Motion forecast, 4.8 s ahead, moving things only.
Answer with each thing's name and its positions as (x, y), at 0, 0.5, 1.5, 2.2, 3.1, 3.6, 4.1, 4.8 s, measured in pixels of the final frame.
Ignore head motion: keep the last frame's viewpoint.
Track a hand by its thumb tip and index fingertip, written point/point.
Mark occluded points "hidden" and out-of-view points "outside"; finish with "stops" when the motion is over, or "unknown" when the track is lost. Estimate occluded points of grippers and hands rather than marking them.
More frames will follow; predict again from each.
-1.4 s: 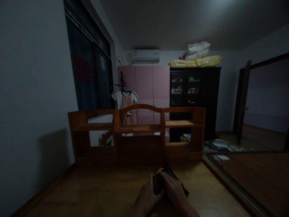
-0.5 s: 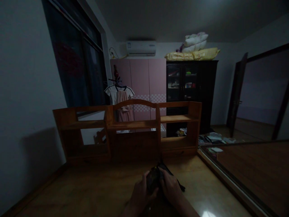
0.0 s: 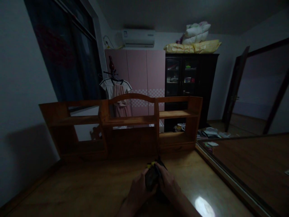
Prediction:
black cloth: (162, 172) (161, 170) (161, 175) (159, 178) (161, 174) stops
left hand: (153, 184)/(148, 169) (155, 187)/(150, 170) (153, 183)/(149, 168) (151, 180)/(147, 166) (156, 182)/(149, 169) (153, 177)/(147, 168) (150, 173)/(146, 167) (152, 179)/(149, 172)
right hand: (162, 176)/(156, 165) (162, 176)/(155, 165) (161, 175)/(156, 164) (161, 173)/(157, 161) (161, 175)/(156, 170) (159, 175)/(153, 168) (158, 175)/(149, 165) (160, 179)/(152, 169)

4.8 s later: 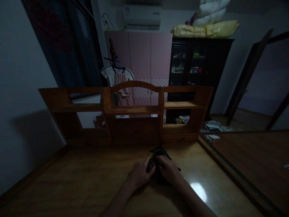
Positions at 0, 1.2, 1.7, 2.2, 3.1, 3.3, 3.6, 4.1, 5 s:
black cloth: (163, 162) (164, 167) (165, 169) (165, 169) (164, 164) stops
left hand: (155, 166)/(152, 160) (148, 158)/(149, 162) (149, 160)/(149, 159) (154, 166)/(152, 159) (153, 162)/(151, 161) (153, 161)/(152, 161) (152, 166)/(151, 160) (152, 161)/(152, 162) (152, 160)/(153, 154)
right hand: (162, 166)/(156, 157) (163, 158)/(159, 151) (161, 158)/(158, 156) (162, 165)/(158, 161) (159, 165)/(154, 157) (159, 165)/(154, 155) (158, 166)/(154, 154) (159, 164)/(153, 155) (160, 162)/(156, 156)

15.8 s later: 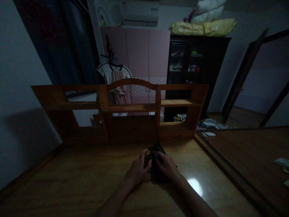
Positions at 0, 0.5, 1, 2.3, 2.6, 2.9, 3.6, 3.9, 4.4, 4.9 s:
left hand: (150, 160)/(149, 150) (151, 160)/(148, 154) (151, 162)/(148, 156) (152, 162)/(149, 157) (152, 161)/(148, 156) (151, 161)/(149, 157) (147, 159)/(146, 152) (148, 158)/(149, 153) (149, 159)/(150, 155) (151, 160)/(151, 152)

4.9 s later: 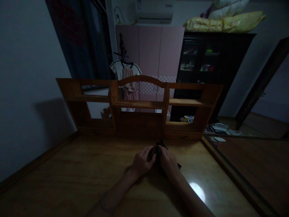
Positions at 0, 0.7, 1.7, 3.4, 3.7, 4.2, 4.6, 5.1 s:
black cloth: (163, 157) (162, 149) (159, 152) (158, 157) (160, 159) (164, 158) stops
left hand: (154, 155)/(155, 148) (149, 155)/(149, 145) (148, 149)/(148, 144) (145, 150)/(145, 142) (149, 155)/(147, 145) (159, 160)/(151, 150) (161, 161)/(152, 152) (160, 161)/(152, 152)
right hand: (161, 154)/(157, 146) (158, 156)/(153, 146) (154, 161)/(155, 147) (157, 157)/(157, 144) (159, 157)/(158, 146) (165, 155)/(160, 144) (165, 153)/(161, 145) (164, 153)/(164, 148)

